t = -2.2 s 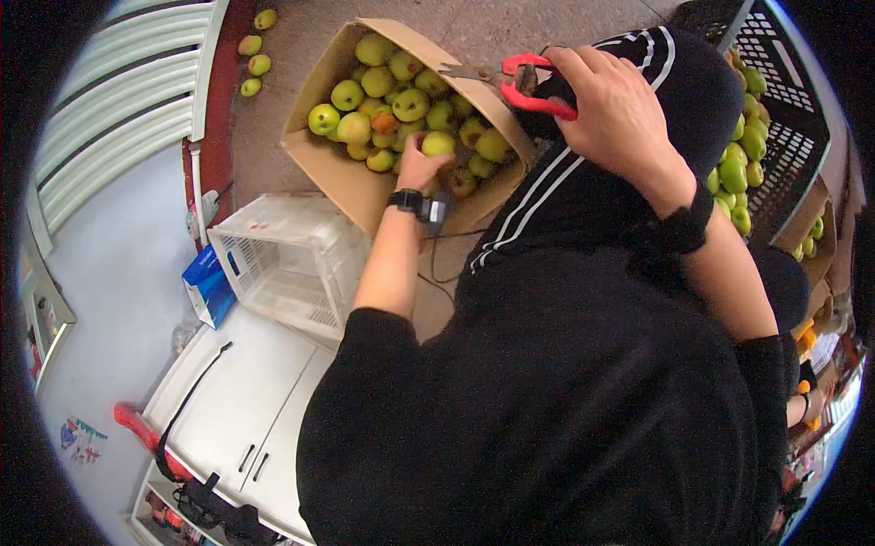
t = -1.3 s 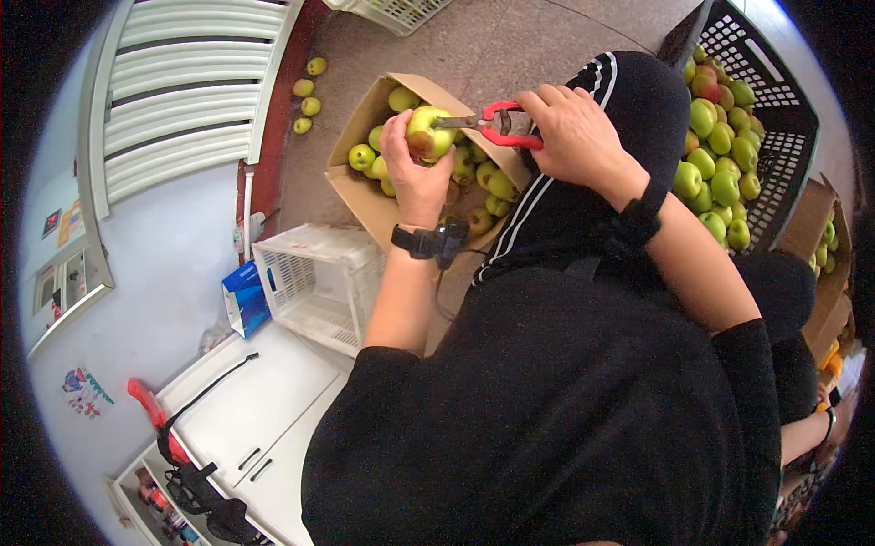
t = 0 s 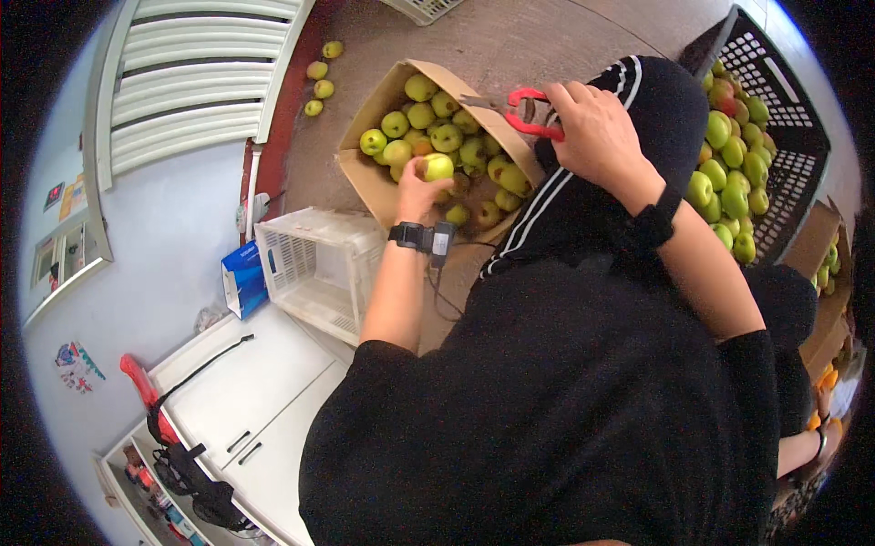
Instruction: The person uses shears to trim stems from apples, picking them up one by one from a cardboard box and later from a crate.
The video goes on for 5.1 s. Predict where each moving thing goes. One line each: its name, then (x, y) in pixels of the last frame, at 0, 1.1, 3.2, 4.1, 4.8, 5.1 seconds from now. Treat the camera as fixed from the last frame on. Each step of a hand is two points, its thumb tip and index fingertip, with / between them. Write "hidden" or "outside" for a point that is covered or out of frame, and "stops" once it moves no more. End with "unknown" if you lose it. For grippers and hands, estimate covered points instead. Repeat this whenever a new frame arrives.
green apple with brown patch: (437, 168) (391, 102) stops
yellowish blemished apple: hidden hidden (474, 144) (455, 134) (412, 140) (419, 133)
left hand: (448, 177)/(422, 154) (459, 187)/(455, 185) (481, 148)/(447, 111) (412, 124)/(457, 114) (393, 123)/(405, 129) (409, 124)/(410, 144)

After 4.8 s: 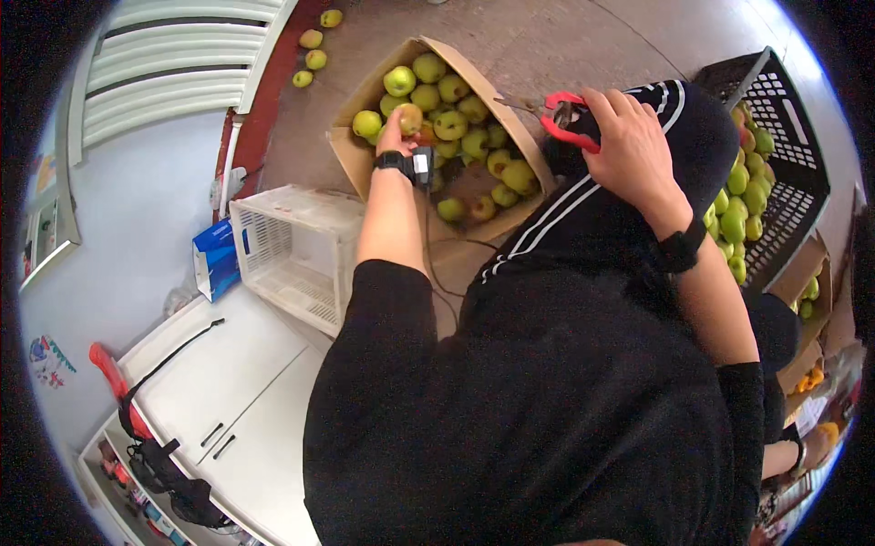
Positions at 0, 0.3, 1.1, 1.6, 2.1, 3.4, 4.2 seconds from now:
red-handled shears: (543, 112) (550, 112) (549, 111) (549, 111) (523, 114) (549, 107) (541, 113)
green apple: hidden (521, 171) (503, 169) (455, 161) (434, 184) hidden hidden
left hand: (396, 100)/(407, 107) (413, 103)/(410, 124) (516, 184)/(509, 148) (459, 174)/(460, 141) (447, 186)/(425, 172) (459, 161)/(464, 166) (488, 161)/(461, 126)
right hand: (594, 132)/(589, 94) (599, 134)/(594, 95) (599, 133)/(592, 94) (596, 130)/(590, 92) (574, 128)/(566, 91) (563, 138)/(574, 107) (592, 134)/(589, 99)

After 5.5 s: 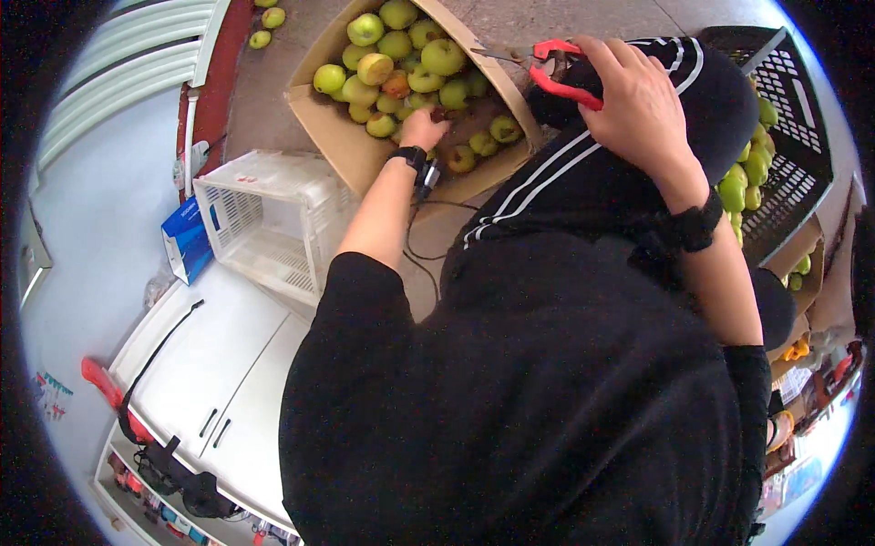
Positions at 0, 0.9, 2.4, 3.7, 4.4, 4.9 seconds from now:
red-blushed yellow apple: (461, 158) (461, 158) (461, 158) (461, 158) (473, 136) (470, 98)
left hand: (446, 121)/(436, 111) (482, 155)/(477, 131) (406, 80)/(447, 77) (459, 144)/(447, 142) (475, 138)/(473, 124) (482, 126)/(467, 65)

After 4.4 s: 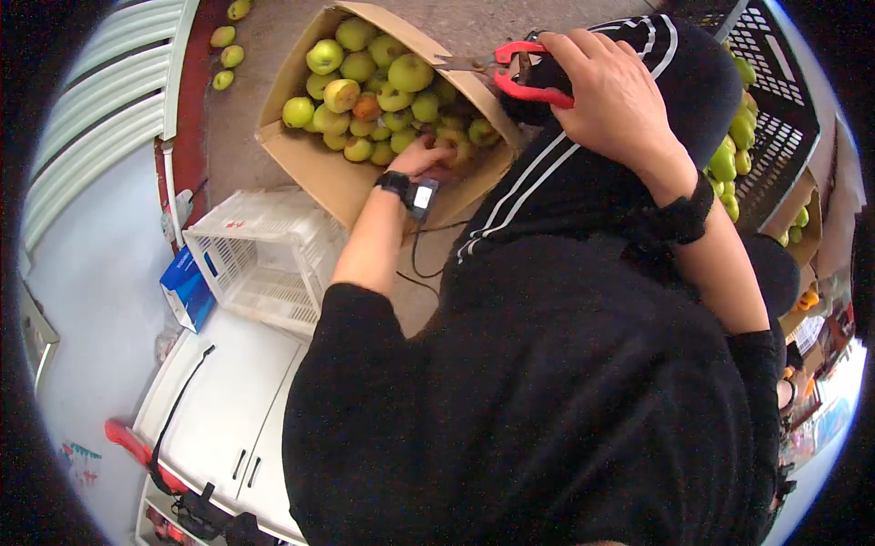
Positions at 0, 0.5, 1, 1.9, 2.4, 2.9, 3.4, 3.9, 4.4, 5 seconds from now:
red-handled shears: (495, 68) (496, 69) (490, 85) (487, 81) (485, 87) (498, 72) (494, 73) (504, 69) (499, 77) (494, 78)
red-blushed yellow apple: (453, 146) (441, 121) (406, 105) (424, 98) (428, 108) (363, 158) (361, 70) (374, 63) stops
bright green apple: hidden hidden (412, 183) (412, 183) (412, 183) (412, 183) (412, 183) (412, 183) (409, 165) (405, 138)
left hand: (454, 147)/(451, 133) (459, 144)/(434, 80) (444, 112)/(388, 71) (452, 113)/(396, 55) (456, 116)/(402, 70) (382, 149)/(359, 144) (379, 68)/(348, 53) (373, 123)/(364, 126) (410, 170)/(403, 172) (382, 139)/(415, 119)
right hand: (565, 83)/(550, 40) (567, 83)/(550, 41) (564, 95)/(542, 46) (563, 94)/(539, 46) (559, 99)/(546, 68) (572, 84)/(556, 42) (566, 83)/(555, 47) (568, 83)/(551, 40) (574, 88)/(552, 43) (565, 90)/(542, 40)

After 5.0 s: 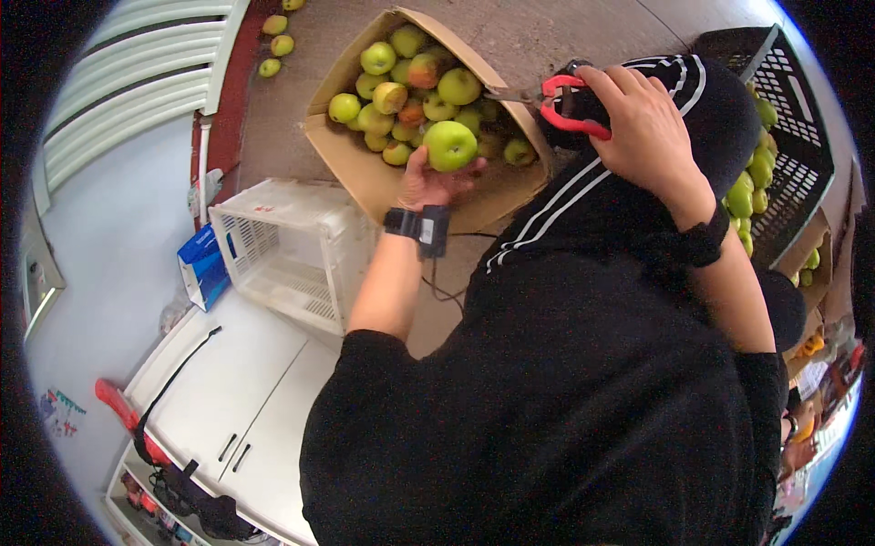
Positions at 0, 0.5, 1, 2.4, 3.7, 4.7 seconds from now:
bright green apple: (450, 145) (477, 127) (345, 97) (349, 88) stops
green apple with dark scar: (518, 152) (518, 152) (518, 152) (518, 152) hidden (513, 132)
left hand: (427, 143)/(459, 130) (445, 116)/(466, 105) (361, 86)/(331, 96) (444, 182)/(434, 185) (519, 157)/(518, 135) (426, 99)/(479, 91)

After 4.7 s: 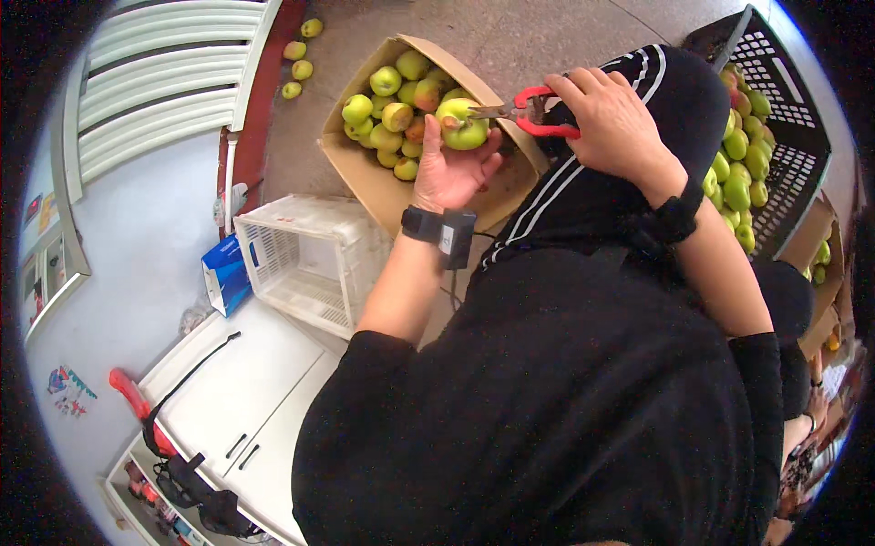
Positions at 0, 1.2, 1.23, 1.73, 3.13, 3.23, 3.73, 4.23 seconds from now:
green apple with dark scar: (462, 124) (470, 182) (473, 183) (480, 182) stops
yellow-green apple: hidden hidden hidden hidden (405, 169) (395, 178) (438, 123) (442, 114)
left hand: (418, 114)/(467, 105) (483, 187)/(467, 173) (483, 185)/(468, 171) (449, 182)/(441, 185) (393, 161)/(407, 154) (388, 156)/(404, 154) (396, 112)/(447, 104) (394, 97)/(449, 97)

